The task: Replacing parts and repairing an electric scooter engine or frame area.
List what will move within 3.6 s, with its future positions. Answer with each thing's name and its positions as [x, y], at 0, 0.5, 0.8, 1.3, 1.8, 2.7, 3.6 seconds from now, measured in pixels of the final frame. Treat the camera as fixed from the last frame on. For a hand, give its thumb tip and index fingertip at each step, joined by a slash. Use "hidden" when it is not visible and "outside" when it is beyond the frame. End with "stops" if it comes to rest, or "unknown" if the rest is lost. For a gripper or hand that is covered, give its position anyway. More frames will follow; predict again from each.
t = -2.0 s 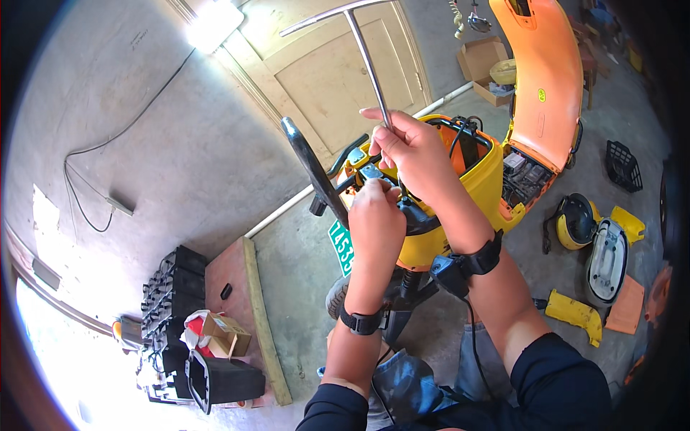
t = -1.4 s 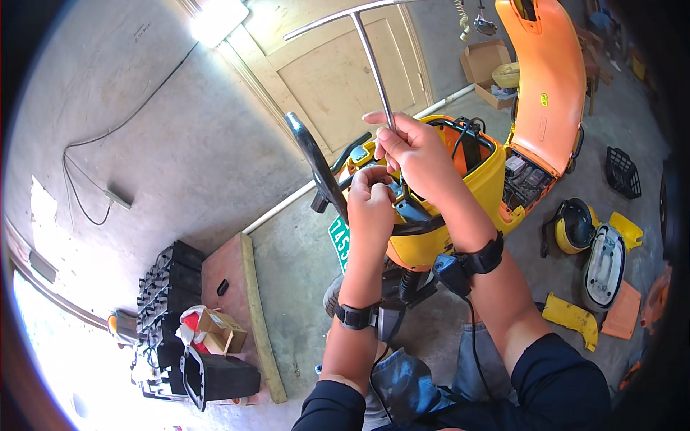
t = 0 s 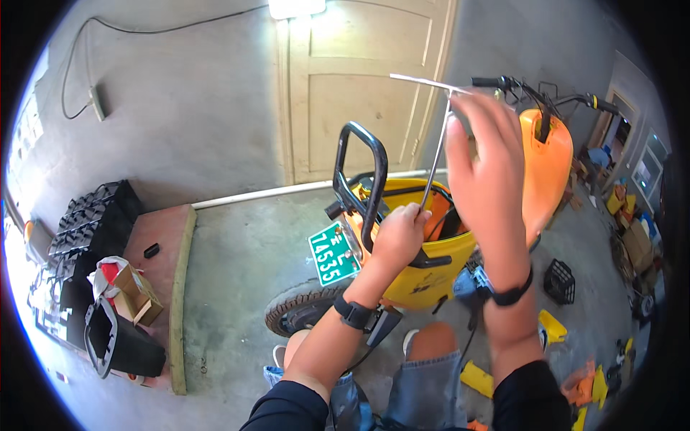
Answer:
chrome T-handle socket wrench: [439, 149] [444, 152] [444, 156] [441, 158] [449, 157] [429, 159] [441, 157]
right hand: [458, 126]/[459, 104] [416, 82]/[439, 89] [424, 82]/[438, 86] [424, 89]/[438, 93] [442, 95]/[457, 98] [427, 94]/[435, 91] [437, 93]/[448, 95]

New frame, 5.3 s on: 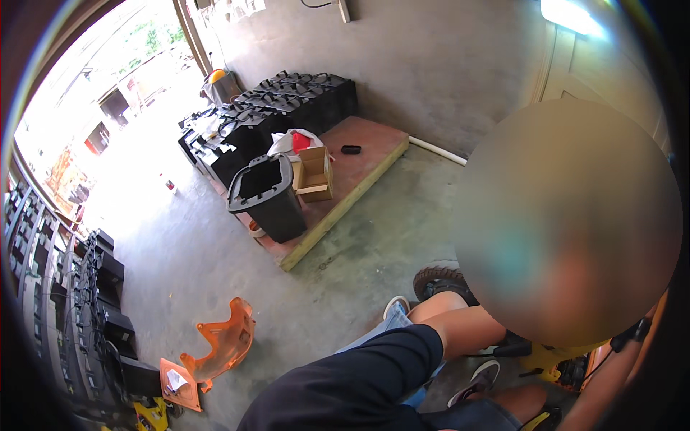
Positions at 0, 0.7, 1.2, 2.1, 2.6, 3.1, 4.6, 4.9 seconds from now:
chrome T-handle socket wrench: hidden [638, 227] [639, 235] [638, 225] [639, 240] [619, 221] stops
left hand: [604, 290]/[597, 289] [594, 283]/[592, 277] [595, 284]/[598, 278] [598, 279]/[597, 274] [601, 286]/[591, 280] [604, 274]/[592, 276] [605, 276]/[588, 282] [604, 276]/[588, 281]

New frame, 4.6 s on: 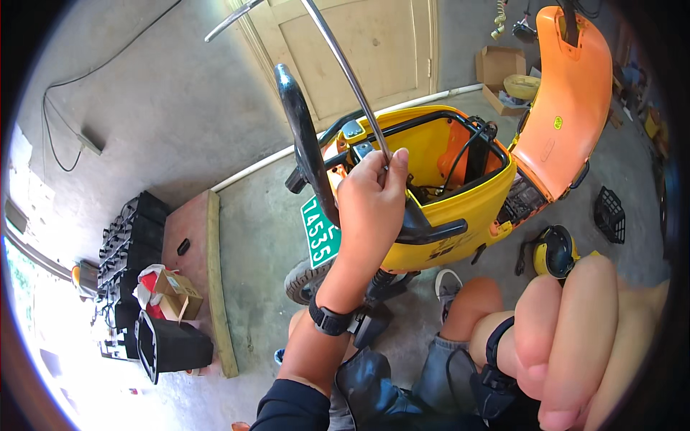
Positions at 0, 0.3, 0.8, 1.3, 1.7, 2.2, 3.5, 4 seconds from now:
chrome T-handle socket wrench: [356, 86] [353, 84] [352, 81] [352, 81] [354, 80] [356, 81] [399, 72] [415, 57]
left hand: [405, 153]/[395, 178] [405, 153]/[394, 178] [406, 153]/[394, 177] [408, 154]/[393, 176] [407, 153]/[394, 176] [406, 153]/[394, 176] [417, 157]/[404, 163] [420, 160]/[412, 154]

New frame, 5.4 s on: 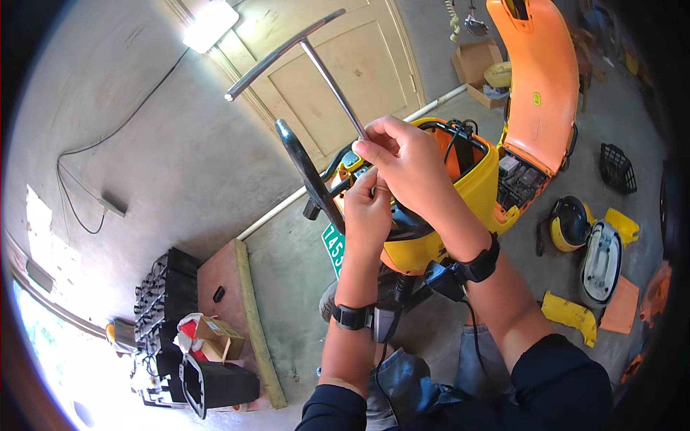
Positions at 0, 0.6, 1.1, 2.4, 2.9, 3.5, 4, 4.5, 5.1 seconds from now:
chrome T-handle socket wrench: [343, 103] [349, 93] [373, 84] [346, 97] [365, 89] [370, 90] [362, 94] [369, 86] [370, 88]
left hand: [387, 174]/[391, 170] [392, 174]/[389, 175] [402, 175]/[394, 170] [403, 172]/[392, 180] [391, 166]/[398, 176] [384, 165]/[396, 178] [394, 168]/[399, 178] [398, 171]/[400, 179] [399, 172]/[398, 177]
right hand: [360, 146]/[368, 138] [363, 138]/[361, 140] [379, 144]/[378, 136] [363, 139]/[355, 141] [373, 132]/[367, 131] [376, 120]/[370, 125] [375, 112]/[374, 120] [373, 121]/[362, 129] [380, 120]/[374, 127]

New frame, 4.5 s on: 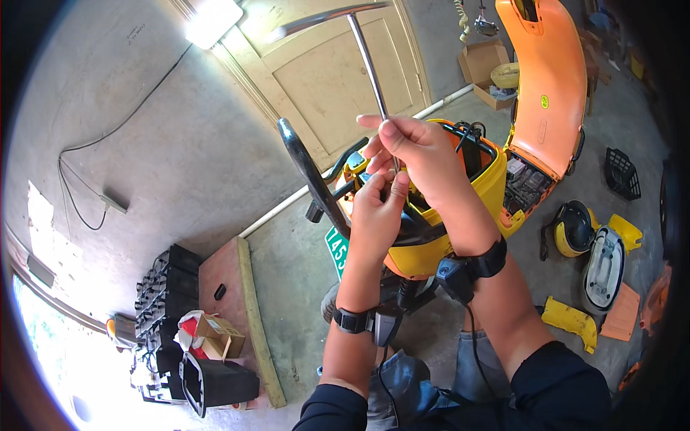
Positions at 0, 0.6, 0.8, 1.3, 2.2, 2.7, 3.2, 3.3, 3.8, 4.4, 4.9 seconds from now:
chrome T-handle socket wrench: [376, 86] [378, 88] [375, 89] [372, 94] [395, 87] [401, 83] [389, 85] [383, 87] [384, 86] [375, 87] [382, 88]
left hand: [405, 175]/[407, 183] [406, 176]/[405, 181] [405, 176]/[405, 181] [406, 180]/[404, 180] [409, 182]/[404, 176] [411, 195]/[395, 180] [410, 206]/[395, 202] stops
right hand: [381, 123]/[369, 131] [388, 122]/[381, 128] [385, 119]/[379, 126] [382, 130]/[373, 130] [386, 120]/[382, 116] [388, 119]/[390, 107] [392, 133]/[397, 118] [393, 130]/[395, 115] [392, 117]/[387, 103] [381, 129]/[376, 115] [386, 132]/[383, 115]

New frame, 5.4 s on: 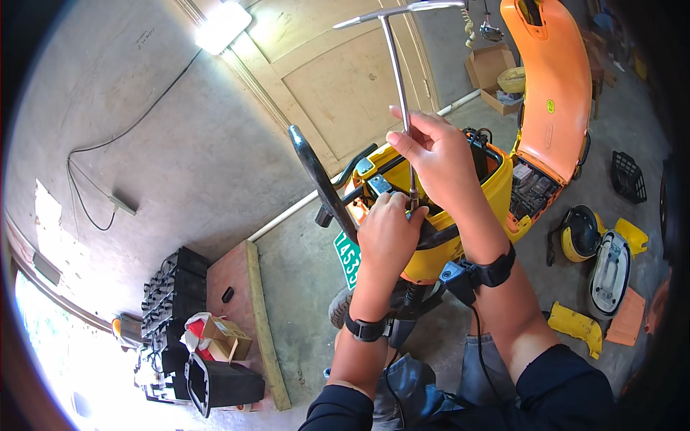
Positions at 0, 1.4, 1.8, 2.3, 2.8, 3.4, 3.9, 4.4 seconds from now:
right hand: [394, 137]/[397, 115] [394, 136]/[396, 113] [397, 137]/[398, 108] [403, 128]/[407, 109] [400, 128]/[399, 109] [406, 129]/[401, 106] [402, 134]/[403, 105] [392, 133]/[394, 108]

